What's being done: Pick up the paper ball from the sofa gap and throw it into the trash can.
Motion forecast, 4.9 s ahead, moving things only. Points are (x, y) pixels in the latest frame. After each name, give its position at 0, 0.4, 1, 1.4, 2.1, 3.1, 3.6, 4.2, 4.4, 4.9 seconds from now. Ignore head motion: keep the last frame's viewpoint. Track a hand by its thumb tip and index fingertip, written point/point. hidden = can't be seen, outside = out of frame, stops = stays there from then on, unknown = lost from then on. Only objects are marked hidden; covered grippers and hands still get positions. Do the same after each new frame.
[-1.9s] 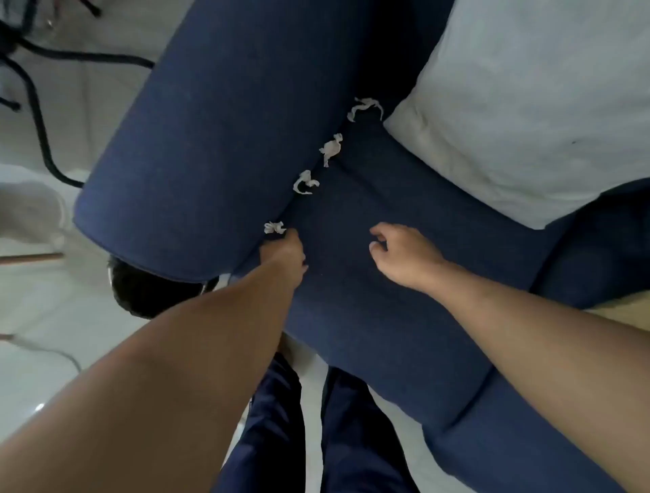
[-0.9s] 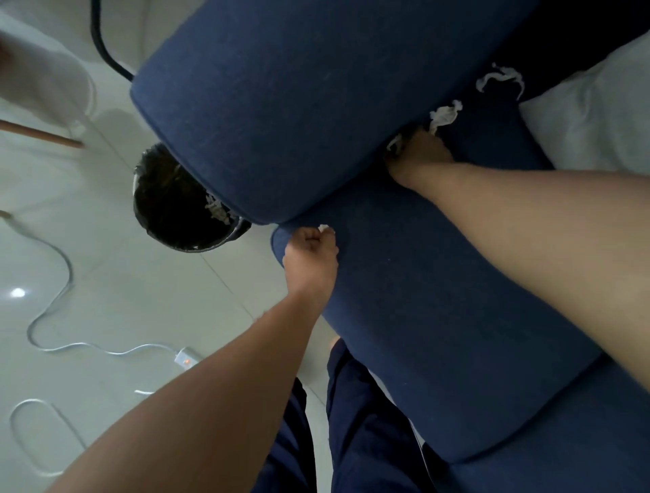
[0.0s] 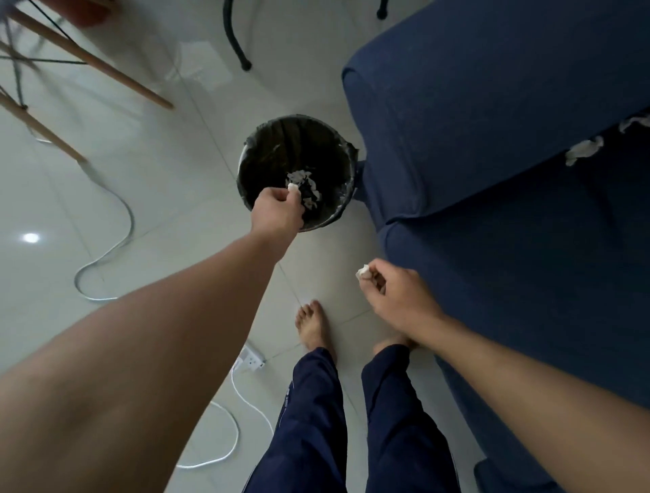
curled crumpled white paper: (364, 271) (310, 194) (292, 188) hidden hidden hidden hidden hidden hidden hidden
crumpled white paper ball with twisted ends: (584, 150) (584, 150) (584, 150) (584, 150) (584, 150) (584, 150) (603, 141) (594, 219) (583, 213) (580, 184)
thin twisted white paper: (636, 122) (636, 122) (636, 122) (636, 122) (636, 122) (636, 122) (636, 122) (636, 122) (636, 122) (610, 162)
left hand: (293, 186)/(295, 197) (271, 221)/(266, 221) (256, 203)/(247, 192) (273, 222)/(264, 208) (401, 265)/(393, 249) (593, 223)/(576, 202) (600, 173)/(609, 145) (591, 219)/(596, 218) (581, 212)/(589, 210) (585, 183)/(585, 180)
right hand: (360, 274)/(371, 285) (308, 194)/(313, 197) (299, 187)/(299, 161) (312, 237)/(320, 209) (515, 276)/(508, 260) outside outside outside outside (643, 161)/(631, 165)

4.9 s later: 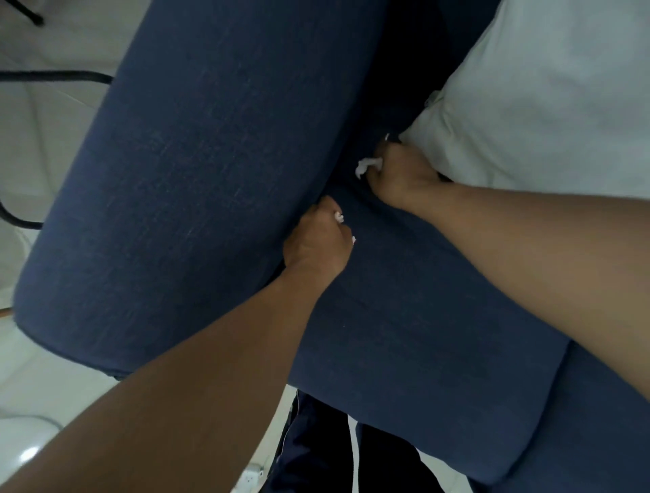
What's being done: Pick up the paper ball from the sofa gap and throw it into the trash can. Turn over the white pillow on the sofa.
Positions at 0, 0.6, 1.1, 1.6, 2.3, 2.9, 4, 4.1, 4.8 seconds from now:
crumpled white paper ball with twisted ends: (339, 218) (367, 252) (329, 357) (222, 421) (97, 392) hidden hidden hidden hidden
thin twisted white paper: (368, 166) (426, 245) (389, 315) (259, 397) (102, 400) (114, 380) hidden hidden hidden
left hand: (338, 219)/(338, 215) (363, 253)/(363, 248) (311, 356)/(316, 350) (198, 427)/(202, 415) (89, 441)/(82, 417) (87, 469)/(82, 443) (280, 401)/(279, 372) (305, 394)/(301, 360) (503, 317)/(488, 286)
right hand: (376, 166)/(377, 166) (438, 250)/(445, 263) (401, 320)/(400, 322) (257, 397)/(281, 413) (93, 417)/(104, 415) (111, 411)/(111, 364) (370, 367)/(383, 328) (410, 364)/(422, 327) (582, 344)/(586, 313)

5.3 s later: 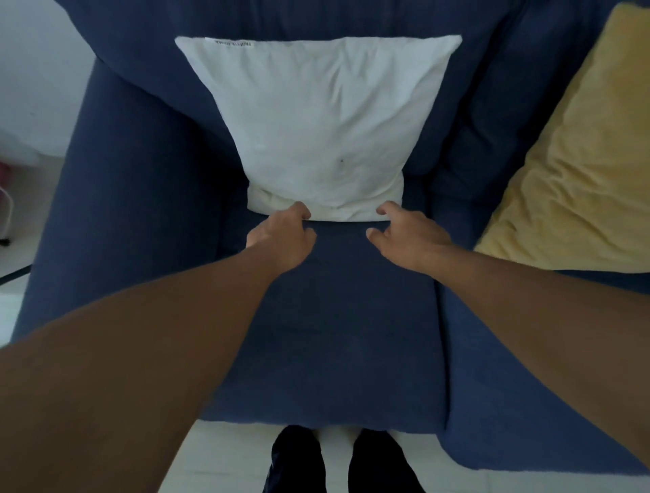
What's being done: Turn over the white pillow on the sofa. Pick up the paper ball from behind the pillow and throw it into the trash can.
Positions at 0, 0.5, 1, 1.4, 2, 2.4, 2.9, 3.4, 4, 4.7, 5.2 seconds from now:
white pillow: (325, 124) (325, 124) (334, 171) (339, 235) (324, 289) (328, 290) (318, 286) stops
small crumpled white paper scrap: hidden hidden hidden (262, 180) (262, 180) (262, 180) (262, 180) (273, 193) (235, 224) (243, 222) (249, 246)
crumpled white paper ball: hidden hidden hidden (310, 179) (310, 179) (310, 179) (310, 179) (310, 179) (310, 179) (293, 198) (305, 219)
left hand: (307, 225)/(306, 212) (288, 91)/(284, 60) (296, 181)/(288, 141) (304, 280)/(304, 252) (298, 371)/(303, 330) (288, 306)/(292, 300) (267, 191)/(265, 188) (267, 196)/(267, 196) (246, 223)/(235, 218) (247, 218)/(245, 215) (251, 243)/(249, 239)
right hand: (367, 227)/(378, 210) (350, 104)/(365, 72) (346, 66)/(371, 48) (345, 193)/(351, 176) (345, 280)/(350, 248) (344, 285)/(350, 251) (344, 285)/(351, 252) (361, 259)/(368, 247) (298, 193)/(299, 172) (288, 196)/(296, 196) (303, 217)/(313, 219)

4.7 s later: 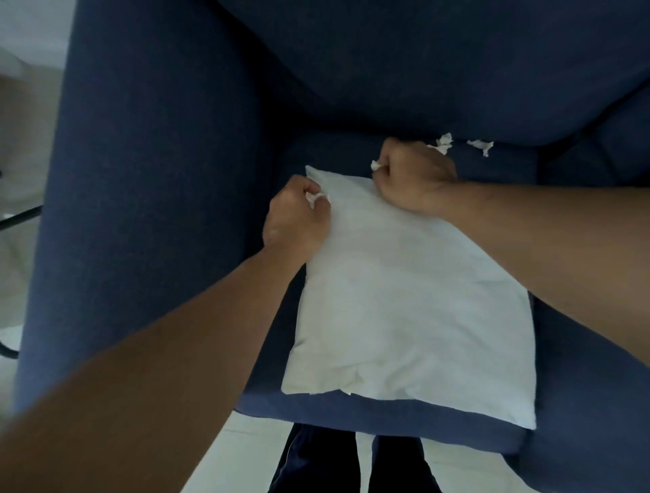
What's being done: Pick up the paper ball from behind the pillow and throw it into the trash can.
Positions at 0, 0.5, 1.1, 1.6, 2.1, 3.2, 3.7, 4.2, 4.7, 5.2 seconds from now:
small crumpled white paper scrap: (315, 198) (327, 235) (281, 367) (179, 456) outside hidden hidden hidden hidden hidden
crumpled white paper ball: (376, 166) (406, 203) (348, 300) (243, 438) outside hidden hidden hidden hidden hidden
left hand: (322, 193)/(317, 188) (332, 233)/(326, 225) (283, 365)/(284, 360) outside outside outside outside (228, 478)/(230, 440) (288, 374)/(280, 342) (389, 281)/(379, 253)
right hand: (379, 165)/(386, 164) (418, 207)/(425, 208) (357, 308)/(366, 308) (230, 454)/(246, 448) outside outside outside/(211, 479) (277, 414)/(270, 382) (430, 311)/(411, 286) (575, 232)/(552, 224)

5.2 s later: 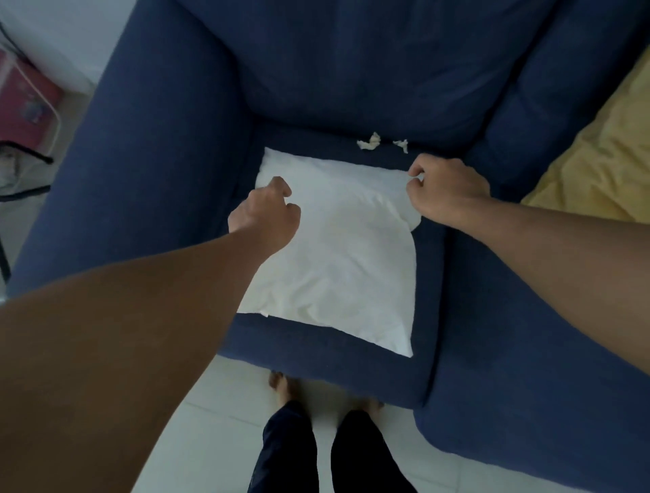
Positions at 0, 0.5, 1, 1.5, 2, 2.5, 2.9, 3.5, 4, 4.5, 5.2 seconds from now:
bent crumpled white paper: (370, 142) (370, 142) (370, 142) (371, 140) (344, 146) (343, 157) (329, 140) (306, 185) (201, 257) (83, 403) (23, 412)
small twisted white paper scrap: (401, 145) (401, 145) (401, 145) (401, 145) (394, 141) (395, 133) (387, 148) (345, 173) (216, 230) (67, 375) (18, 404)
left hand: (285, 204)/(286, 189) (343, 158)/(340, 153) (368, 152)/(367, 141) (363, 139)/(367, 142) (347, 145)/(337, 152) (339, 141)/(330, 145) (339, 147)/(335, 149) (287, 191)/(299, 177) (175, 271)/(189, 257) (59, 428)/(70, 406) (14, 430)/(9, 407)
right hand: (417, 177)/(410, 177) (435, 176)/(429, 185) (452, 181)/(441, 187) (428, 159)/(421, 165) (391, 134)/(406, 145) (401, 126)/(404, 136) (395, 142)/(397, 153) (351, 169)/(350, 177) (225, 220)/(230, 229) (69, 363)/(81, 368) (20, 394)/(29, 397)

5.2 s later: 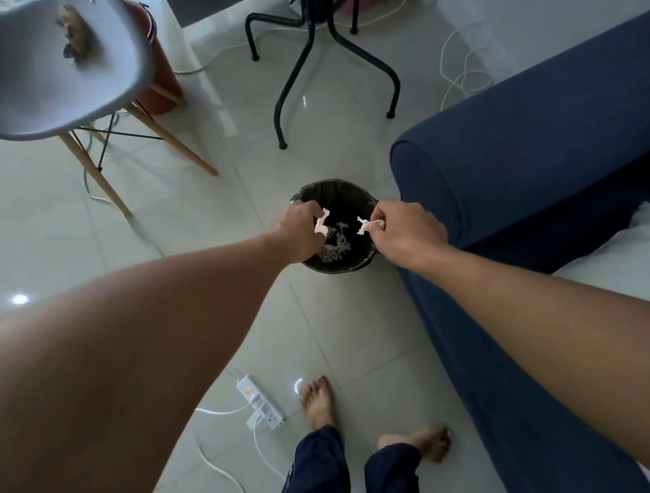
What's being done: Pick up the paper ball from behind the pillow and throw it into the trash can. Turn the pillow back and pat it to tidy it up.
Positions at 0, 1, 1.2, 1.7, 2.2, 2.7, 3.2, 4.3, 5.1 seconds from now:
white pillow: (614, 259) (614, 259) (614, 259) (614, 259) (614, 259) (614, 259) (614, 259) outside outside
left hand: (320, 232)/(320, 210) (283, 264)/(282, 246) (285, 263)/(283, 246) (330, 268)/(330, 252) (439, 276)/(435, 268) (548, 278)/(542, 267) outside outside/(596, 255) outside
right hand: (375, 220)/(373, 227) (333, 248)/(343, 227) (338, 253)/(348, 232) (378, 296)/(382, 268) (498, 294)/(505, 272) outside outside outside outside

